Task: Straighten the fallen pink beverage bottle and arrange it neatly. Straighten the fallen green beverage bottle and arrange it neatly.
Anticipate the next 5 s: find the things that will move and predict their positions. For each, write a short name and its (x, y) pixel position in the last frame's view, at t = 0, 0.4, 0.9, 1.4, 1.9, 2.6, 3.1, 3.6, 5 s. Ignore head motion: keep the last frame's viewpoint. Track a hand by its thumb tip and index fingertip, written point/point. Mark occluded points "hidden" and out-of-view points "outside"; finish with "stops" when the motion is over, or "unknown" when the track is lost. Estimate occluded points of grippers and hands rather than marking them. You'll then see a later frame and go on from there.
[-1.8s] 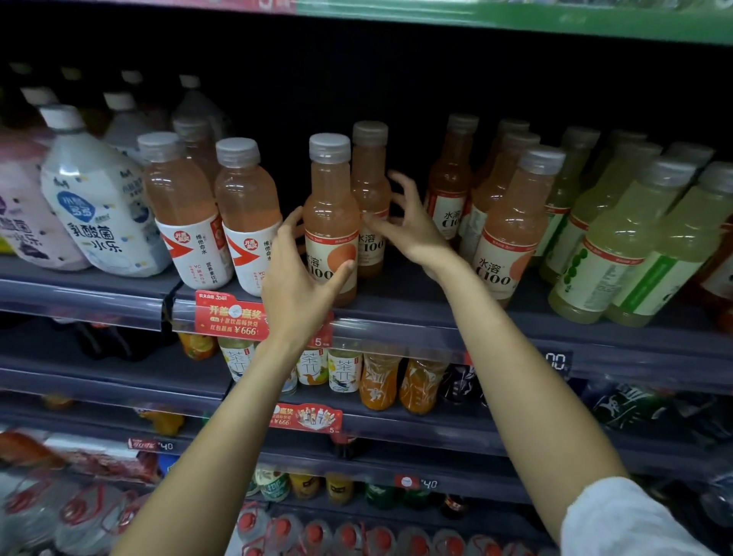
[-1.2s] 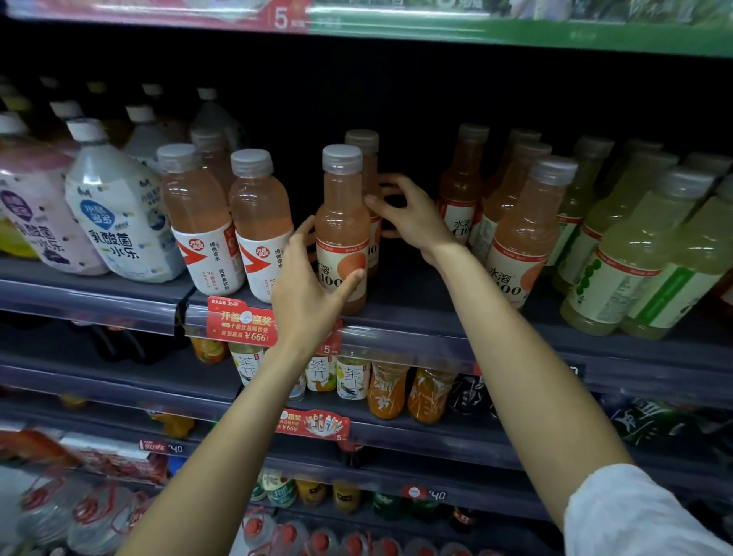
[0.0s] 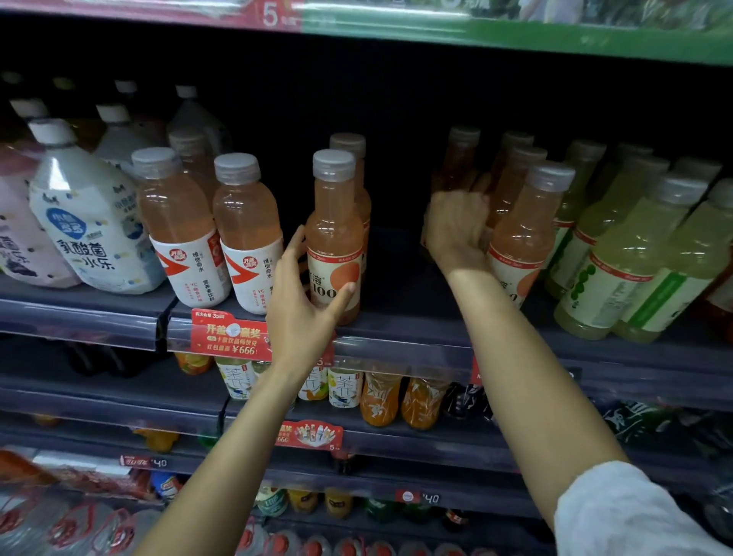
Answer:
pink C100 drink bottle: (454, 183) (425, 200) (411, 247) (401, 257) (417, 256) (428, 254) (421, 248) stops
pink C100 drink bottle: (525, 235) (525, 235) (525, 235) (525, 235) (525, 235) (452, 229) (433, 214) (432, 207) (435, 204)
left hand: (353, 279)/(299, 227) (353, 278)/(298, 227) (353, 279)/(298, 227) (351, 284)/(297, 228) (404, 267)/(373, 203) (435, 264)/(392, 188) (431, 266)/(393, 193) (387, 246)/(360, 204) (420, 282)/(403, 219)
right hand: (447, 205)/(451, 184) (432, 224)/(417, 191) (395, 257)/(452, 183) (380, 291)/(423, 224) (481, 279)/(509, 245) (452, 229)/(465, 195) (427, 194)/(439, 181) (434, 195)/(438, 184) (503, 224)/(517, 207)

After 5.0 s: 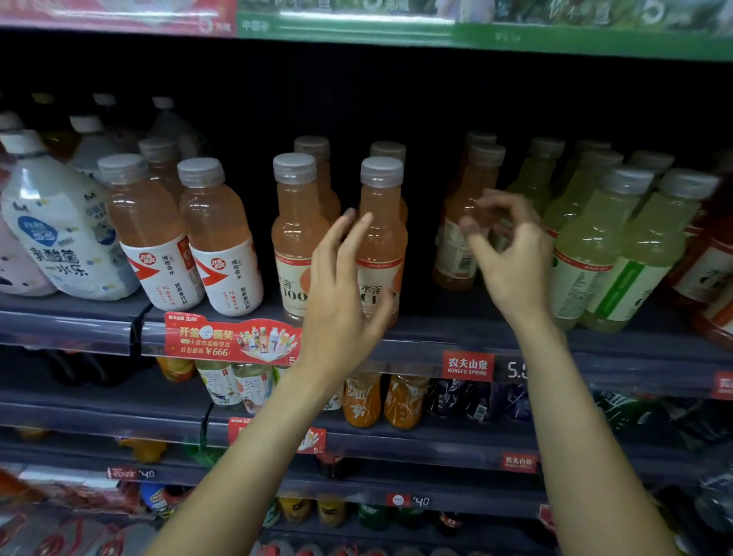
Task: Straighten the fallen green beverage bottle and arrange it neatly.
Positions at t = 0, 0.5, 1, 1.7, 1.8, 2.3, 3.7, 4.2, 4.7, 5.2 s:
pink C100 drink bottle: (465, 218) (465, 221) (468, 244) (453, 247) (452, 245) (449, 249) (454, 249) stops
pink C100 drink bottle: (465, 166) (465, 166) (465, 166) (465, 166) (465, 166) (471, 187) (466, 219) (462, 213) (463, 213) (477, 203)
left hand: (382, 276)/(360, 214) (401, 275)/(353, 214) (393, 284)/(354, 221) (460, 293)/(426, 220) (466, 287)/(425, 221) (467, 281)/(423, 222) (473, 279)/(425, 217) (472, 279)/(428, 215) (468, 280)/(431, 219) (579, 288)/(568, 257)
right hand: (461, 218)/(475, 201) (451, 217)/(501, 186) (447, 254)/(473, 215) (429, 252)/(463, 215) (441, 250)/(459, 215) (466, 208)/(461, 189) (465, 205)/(474, 191) (456, 209)/(459, 180) (472, 202)/(465, 196) (645, 297)/(638, 274)

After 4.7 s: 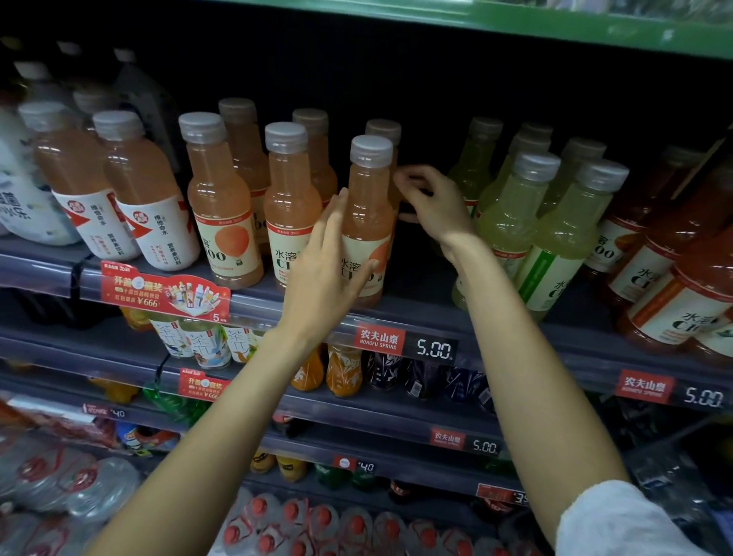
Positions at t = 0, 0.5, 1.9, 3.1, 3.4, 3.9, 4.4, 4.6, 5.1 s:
green C100 drink bottle: (506, 226) (506, 226) (449, 237) (448, 236) (448, 237) (448, 236) (441, 232) stops
green C100 drink bottle: (504, 181) (504, 181) (504, 181) (488, 214) (487, 213) (474, 201) (464, 195) (466, 195) (459, 139)
left hand: (376, 255)/(340, 190) (470, 271)/(468, 239) (467, 270)/(422, 215) (467, 244)/(433, 182) (469, 243)/(430, 183) (468, 242)/(427, 186) (456, 239)/(418, 179) (454, 240)/(417, 181) (463, 240)/(422, 181)
right hand: (395, 179)/(396, 172) (541, 286)/(540, 263) (452, 249)/(467, 203) (495, 189)/(482, 172) (473, 185)/(519, 174) (462, 189)/(469, 161) (449, 184)/(455, 159) (447, 185)/(453, 157) (492, 182)/(488, 166)

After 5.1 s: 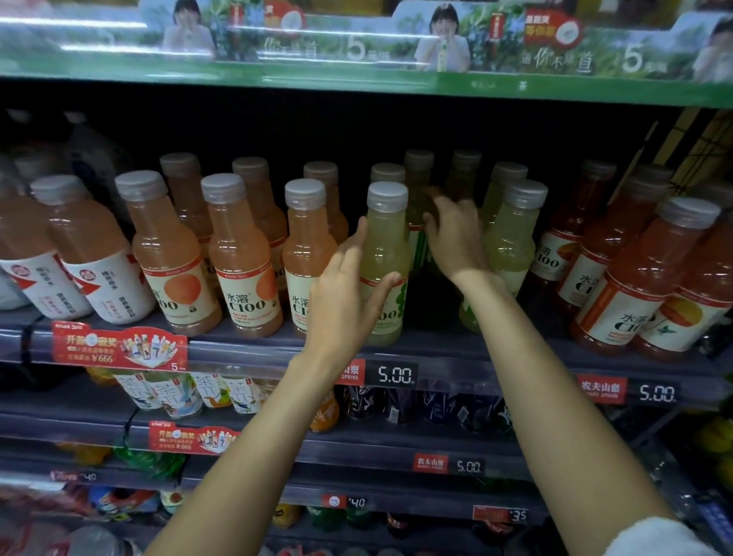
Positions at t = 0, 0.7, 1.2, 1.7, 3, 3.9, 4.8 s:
green C100 drink bottle: (507, 250) (507, 250) (507, 250) (507, 250) (505, 260) (446, 271) (443, 268)
green C100 drink bottle: (418, 206) (435, 234) (437, 239) (437, 241) (430, 235) stops
left hand: (402, 269)/(358, 217) (401, 269)/(357, 219) (400, 269)/(359, 220) (401, 268)/(357, 217) (399, 272)/(360, 226) (395, 273)/(360, 224) (443, 285)/(411, 228)
right hand: (430, 209)/(427, 194) (424, 210)/(427, 192) (438, 208)/(466, 184) (430, 208)/(470, 194) (495, 268)/(540, 238) (419, 289)/(476, 246) (492, 254)/(498, 222)

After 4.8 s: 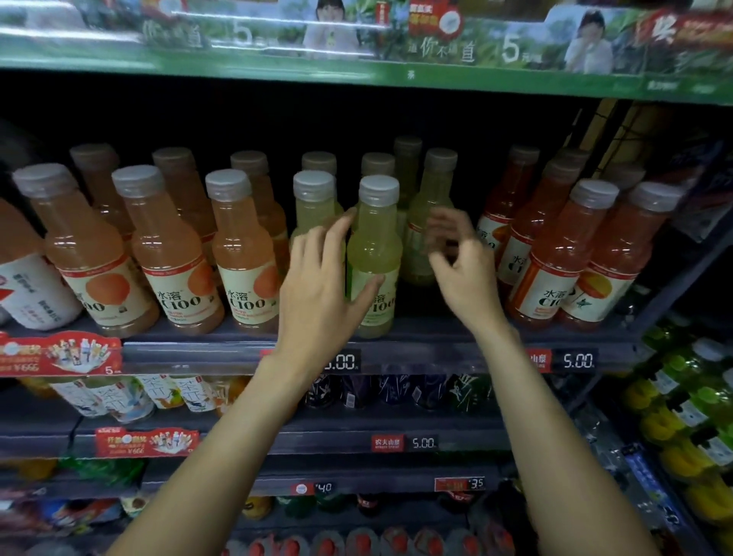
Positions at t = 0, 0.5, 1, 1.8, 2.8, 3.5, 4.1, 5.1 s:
green C100 drink bottle: (374, 254) (385, 253) (393, 253) stops
green C100 drink bottle: (379, 169) (395, 202) (404, 205) (407, 211) stops
green C100 drink bottle: (428, 216) (428, 216) (428, 216) (435, 223) (465, 282) (445, 287) (456, 285) (461, 254)
green C100 drink bottle: (407, 178) (407, 178) (407, 178) (407, 178) (407, 178) (413, 189) (454, 210) (462, 179)
left hand: (376, 271)/(341, 216) (394, 239)/(349, 180) (410, 239)/(361, 182) (408, 267)/(371, 193) (488, 270)/(443, 216) (452, 280)/(403, 239) (476, 279)/(424, 231) (484, 256)/(457, 182)
right hand: (425, 238)/(430, 207) (374, 204)/(375, 193) (382, 204)/(382, 185) (415, 236)/(445, 197) (496, 263)/(481, 226) (404, 182)/(423, 139) (442, 200)/(481, 149) (477, 218)/(465, 209)

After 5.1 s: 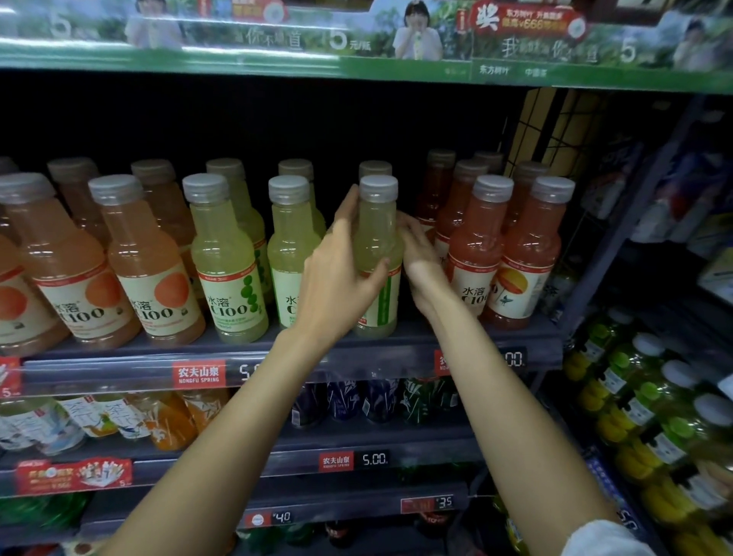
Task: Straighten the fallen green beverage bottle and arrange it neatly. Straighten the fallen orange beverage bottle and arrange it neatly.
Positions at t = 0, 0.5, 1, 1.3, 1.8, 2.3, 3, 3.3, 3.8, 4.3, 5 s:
orange-red C100 drink bottle: (476, 245) (476, 245) (476, 245) (476, 245) (476, 245) (476, 245) (476, 245) (479, 249) (476, 243) (495, 233) (495, 233)
orange-red C100 drink bottle: (529, 252) (529, 252) (529, 252) (529, 252) (529, 252) (529, 252) (529, 252) (528, 250) (546, 252) (559, 254) (564, 256)
left hand: (389, 254)/(352, 180) (295, 271)/(278, 232) (312, 274)/(271, 217) (308, 276)/(270, 219) (378, 295)/(351, 233) (368, 297)/(350, 233) (460, 279)/(437, 230) (491, 278)/(455, 240) (467, 278)/(444, 217) (534, 256)/(521, 214) (533, 215)/(509, 189)
right hand: (395, 220)/(388, 213) (409, 221)/(395, 211) (357, 243)/(390, 220) (345, 237)/(390, 222) (410, 225)/(402, 217) (396, 230)/(391, 219) (502, 276)/(499, 258) (516, 280)/(563, 247) (528, 269)/(588, 232) (566, 235)/(605, 223) (561, 229)/(587, 234)

